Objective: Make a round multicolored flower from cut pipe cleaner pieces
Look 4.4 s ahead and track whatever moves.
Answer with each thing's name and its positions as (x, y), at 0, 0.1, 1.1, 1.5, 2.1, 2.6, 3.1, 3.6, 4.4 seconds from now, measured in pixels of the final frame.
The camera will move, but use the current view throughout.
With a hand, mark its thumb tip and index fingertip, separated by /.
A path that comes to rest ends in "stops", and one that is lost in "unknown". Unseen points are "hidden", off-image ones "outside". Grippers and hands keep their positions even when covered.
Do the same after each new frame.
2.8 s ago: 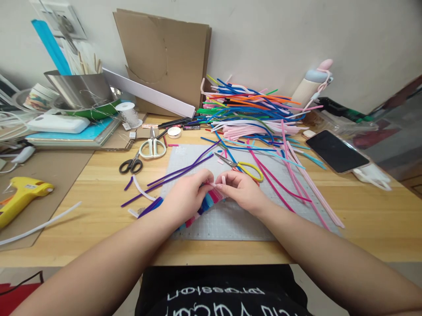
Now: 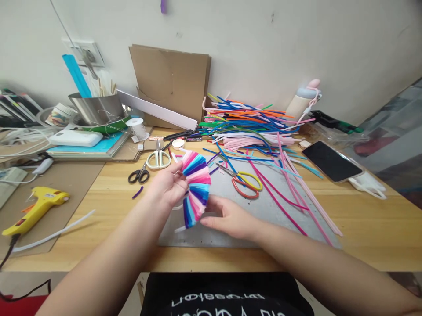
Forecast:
multicolored pipe cleaner flower: (196, 187) (200, 182) (224, 179) (212, 201) (249, 260) (221, 234) (217, 196) (217, 195) (215, 200)
left hand: (183, 162)/(189, 158) (186, 156)/(191, 151) (204, 187)/(204, 184) (207, 191)/(199, 193) (230, 192)/(225, 191) (230, 195)/(225, 190) (221, 175)/(222, 178) (224, 194)/(223, 184) (221, 194)/(221, 193)
right hand: (201, 222)/(191, 204) (196, 226)/(187, 203) (236, 190)/(229, 195) (248, 191)/(246, 193) (261, 199)/(246, 199) (228, 200)/(217, 189) (226, 183)/(225, 187) (224, 186)/(223, 189) (221, 193)/(225, 199)

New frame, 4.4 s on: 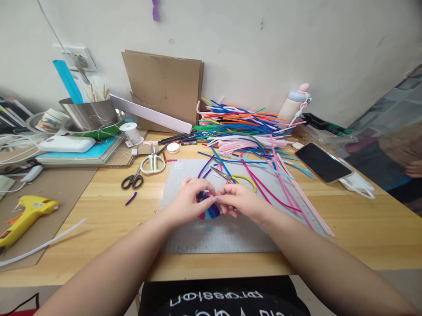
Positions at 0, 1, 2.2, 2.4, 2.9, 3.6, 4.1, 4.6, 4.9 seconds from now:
multicolored pipe cleaner flower: (209, 205) (207, 205) (211, 208) (211, 206) (211, 178) (206, 178) (208, 178) (208, 182) (209, 182)
left hand: (216, 199)/(216, 198) (210, 200)/(207, 201) (213, 204)/(214, 199) (215, 205)/(217, 191) (212, 183)/(212, 174) (213, 185)/(203, 174) (214, 188)/(204, 174) (210, 180)/(207, 176) (212, 184)/(207, 179)
right hand: (215, 198)/(219, 203) (226, 186)/(238, 192) (213, 199)/(220, 208) (209, 199)/(215, 206) (221, 187)/(218, 190) (219, 189)/(219, 196) (219, 192)/(218, 198) (216, 188)/(223, 197) (216, 189)/(222, 198)

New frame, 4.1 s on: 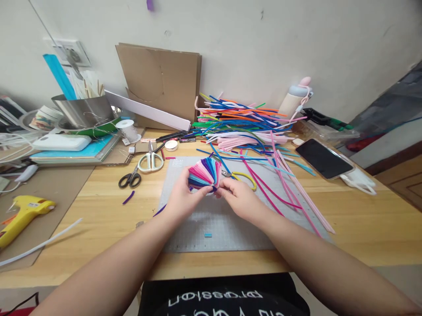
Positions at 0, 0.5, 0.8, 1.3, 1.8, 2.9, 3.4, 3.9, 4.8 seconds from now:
multicolored pipe cleaner flower: (206, 176) (207, 180) (207, 180) (210, 176) (206, 176) (203, 179) (206, 187) (205, 187) (207, 198)
left hand: (212, 186)/(202, 172) (208, 178)/(206, 174) (210, 182)/(206, 177) (217, 198)/(216, 180) (215, 195)/(203, 160) (207, 182)/(204, 187) (212, 192)/(212, 186) (210, 201)/(214, 190) (218, 205)/(223, 192)
right hand: (217, 190)/(217, 196) (214, 186)/(222, 195) (214, 187)/(221, 196) (211, 189)/(213, 197) (215, 191)/(220, 203) (214, 192)/(223, 200) (211, 194)/(224, 205) (212, 193)/(219, 205) (211, 195)/(214, 206)

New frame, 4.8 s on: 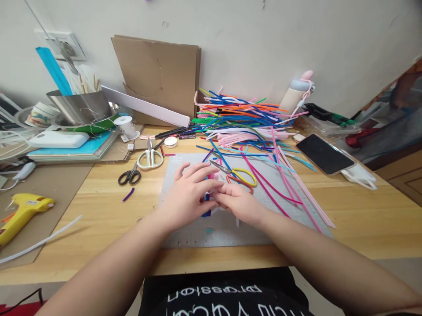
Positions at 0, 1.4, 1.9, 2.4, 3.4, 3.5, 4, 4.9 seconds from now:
multicolored pipe cleaner flower: (208, 195) (221, 160) (220, 168) (219, 166) (215, 170) (214, 171) (213, 176) (215, 191)
left hand: (219, 201)/(224, 188) (237, 187)/(235, 191) (233, 210)/(232, 218) (222, 210)/(221, 226) (228, 208)/(222, 222) (223, 206)/(221, 217) (222, 206)/(223, 217) (212, 218)/(214, 207)
right hand: (211, 192)/(215, 203) (229, 163)/(225, 173) (233, 163)/(228, 175) (232, 164)/(229, 176) (227, 167)/(222, 178) (225, 169)/(220, 178) (226, 169)/(222, 181) (217, 194)/(222, 207)

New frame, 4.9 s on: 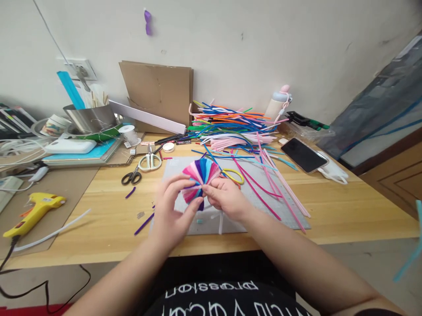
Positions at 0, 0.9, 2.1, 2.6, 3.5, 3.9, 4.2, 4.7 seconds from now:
multicolored pipe cleaner flower: (201, 183) (203, 174) (202, 165) (203, 169) (203, 168) (202, 172) (203, 174) (206, 167)
left hand: (198, 204)/(199, 194) (196, 182)/(195, 183) (211, 208)/(222, 204) (209, 205)/(209, 220) (213, 201)/(214, 209) (208, 198)/(208, 209) (208, 200)/(205, 211) unknown
right hand: (202, 184)/(208, 196) (207, 180)/(209, 186) (209, 171)/(207, 173) (209, 164)/(213, 175) (211, 165)/(216, 176) (210, 168)/(213, 177) (209, 169)/(212, 177) (209, 163)/(213, 175)

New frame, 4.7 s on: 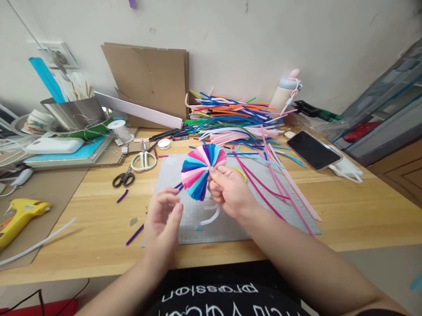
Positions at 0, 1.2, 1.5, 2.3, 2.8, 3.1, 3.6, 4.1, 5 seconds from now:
multicolored pipe cleaner flower: (203, 170) (191, 202) (191, 203) (191, 201) (191, 195) (191, 194) (190, 192) (193, 189) (188, 194)
right hand: (207, 166)/(211, 180) (200, 209)/(205, 216) (201, 208)/(203, 213) (202, 203)/(200, 201) (205, 201)/(203, 203) (203, 202)/(204, 203) (203, 200)/(205, 203) (204, 197)/(209, 204) (200, 197)/(203, 202)

